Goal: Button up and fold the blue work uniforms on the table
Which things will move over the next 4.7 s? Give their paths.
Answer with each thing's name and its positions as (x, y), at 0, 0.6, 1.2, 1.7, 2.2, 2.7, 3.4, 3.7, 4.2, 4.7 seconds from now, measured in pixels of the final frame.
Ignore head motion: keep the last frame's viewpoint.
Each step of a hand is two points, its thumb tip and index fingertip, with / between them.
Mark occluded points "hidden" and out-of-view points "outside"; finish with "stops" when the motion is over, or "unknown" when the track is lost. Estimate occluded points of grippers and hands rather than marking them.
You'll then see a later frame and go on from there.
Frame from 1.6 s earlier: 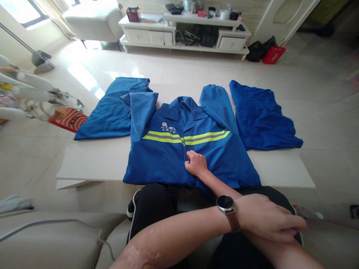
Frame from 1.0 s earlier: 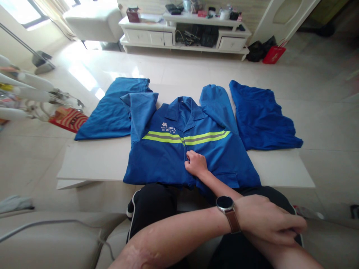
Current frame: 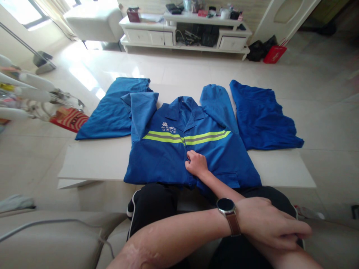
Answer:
left hand: (300, 243)/(305, 243) (298, 241)/(297, 235) (297, 240)/(292, 232) (297, 239)/(291, 232) (300, 242)/(297, 233) (301, 243)/(294, 232) (299, 242)/(295, 231) (297, 237)/(301, 233) (298, 235)/(294, 232) (300, 243)/(300, 233)

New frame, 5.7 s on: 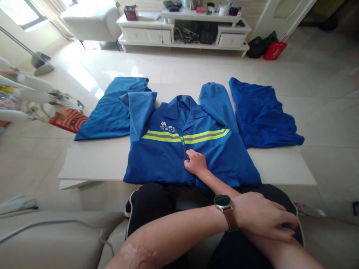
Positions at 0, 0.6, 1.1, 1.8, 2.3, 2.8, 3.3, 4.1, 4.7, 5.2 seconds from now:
left hand: (298, 239)/(294, 232) (300, 240)/(283, 227) (297, 237)/(289, 229) (296, 239)/(294, 235) (296, 238)/(300, 237) (296, 236)/(294, 230) (295, 233)/(283, 227) (222, 151)/(224, 151) (192, 162)/(187, 161) (185, 159)/(188, 160)
right hand: (188, 160)/(187, 159) (188, 160)/(187, 159) (188, 160)/(187, 158) (188, 159)/(187, 158) (188, 160)/(187, 158) (188, 160)/(187, 158) (188, 160)/(187, 158) (194, 153)/(195, 157) (192, 157)/(190, 158) (193, 156)/(190, 156)

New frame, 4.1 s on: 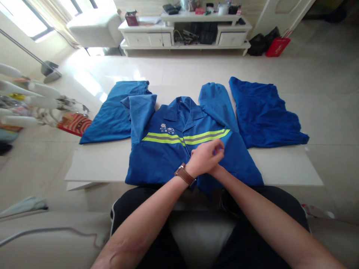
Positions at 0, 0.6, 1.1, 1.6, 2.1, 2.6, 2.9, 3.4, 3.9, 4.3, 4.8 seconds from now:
left hand: (221, 152)/(223, 152) (192, 163)/(188, 163) (185, 160)/(188, 161) (185, 161)/(188, 162) (186, 161)/(189, 160) (186, 160)/(189, 159) (186, 160)/(189, 159) (186, 161)/(190, 158) (188, 161)/(190, 159) (186, 160)/(187, 158) (184, 159)/(188, 159)

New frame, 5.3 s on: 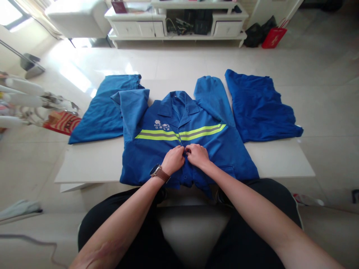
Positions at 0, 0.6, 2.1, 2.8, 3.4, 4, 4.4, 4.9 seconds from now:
blue work jacket with yellow reflective stripes: (183, 144) (182, 145) (187, 155) (185, 156) (185, 156) (186, 156) stops
left hand: (181, 156)/(184, 155) (180, 157)/(183, 156) (185, 174)/(179, 174) (179, 153)/(182, 153) (180, 151)/(182, 153) (181, 153)/(183, 153) (182, 152)/(184, 154) (184, 158)/(185, 152)
right hand: (188, 153)/(185, 153) (187, 154)/(186, 153) (190, 148)/(190, 147) (185, 156)/(185, 150) (187, 150)/(184, 151) (187, 149)/(186, 148) (189, 148)/(187, 147) (193, 147)/(192, 149)

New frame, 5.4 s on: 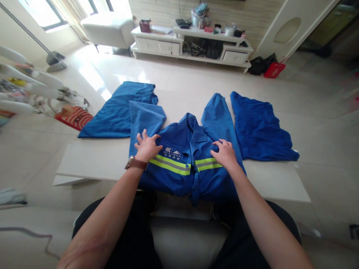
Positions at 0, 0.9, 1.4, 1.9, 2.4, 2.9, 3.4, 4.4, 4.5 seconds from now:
blue work jacket with yellow reflective stripes: (191, 166) (193, 184) (190, 142) (180, 143) (185, 135) (185, 136) (188, 137) (187, 131) (188, 132)
left hand: (161, 145)/(159, 137) (169, 149)/(166, 144) (147, 54)/(136, 39) (175, 168)/(171, 150) (185, 155)/(182, 140) unknown
right hand: (212, 151)/(211, 146) (212, 158)/(215, 153) (257, 76)/(264, 71) (206, 179)/(206, 158) (207, 165)/(208, 147) (208, 171)/(210, 154) (205, 170)/(210, 154) (207, 163)/(209, 148) (207, 163)/(206, 150)

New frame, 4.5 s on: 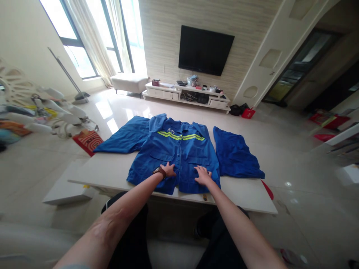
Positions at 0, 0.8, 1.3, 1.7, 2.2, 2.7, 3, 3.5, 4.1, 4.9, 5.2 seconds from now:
left hand: (177, 176)/(175, 165) (178, 179)/(176, 172) (174, 175)/(174, 175) (178, 170)/(177, 170) (171, 197)/(174, 188) (172, 198)/(176, 186) (173, 194)/(177, 186) (173, 184)/(174, 186) (175, 173)/(177, 170) (180, 171)/(180, 173) (181, 169)/(183, 171)
right hand: (193, 177)/(193, 167) (195, 170)/(191, 167) (192, 167)/(190, 162) (181, 177)/(182, 168) (183, 185)/(181, 182) (183, 185)/(181, 184) (183, 188)/(181, 186) (185, 175)/(183, 176) (197, 158)/(198, 161) (181, 168)/(184, 168) (183, 167)/(185, 166)

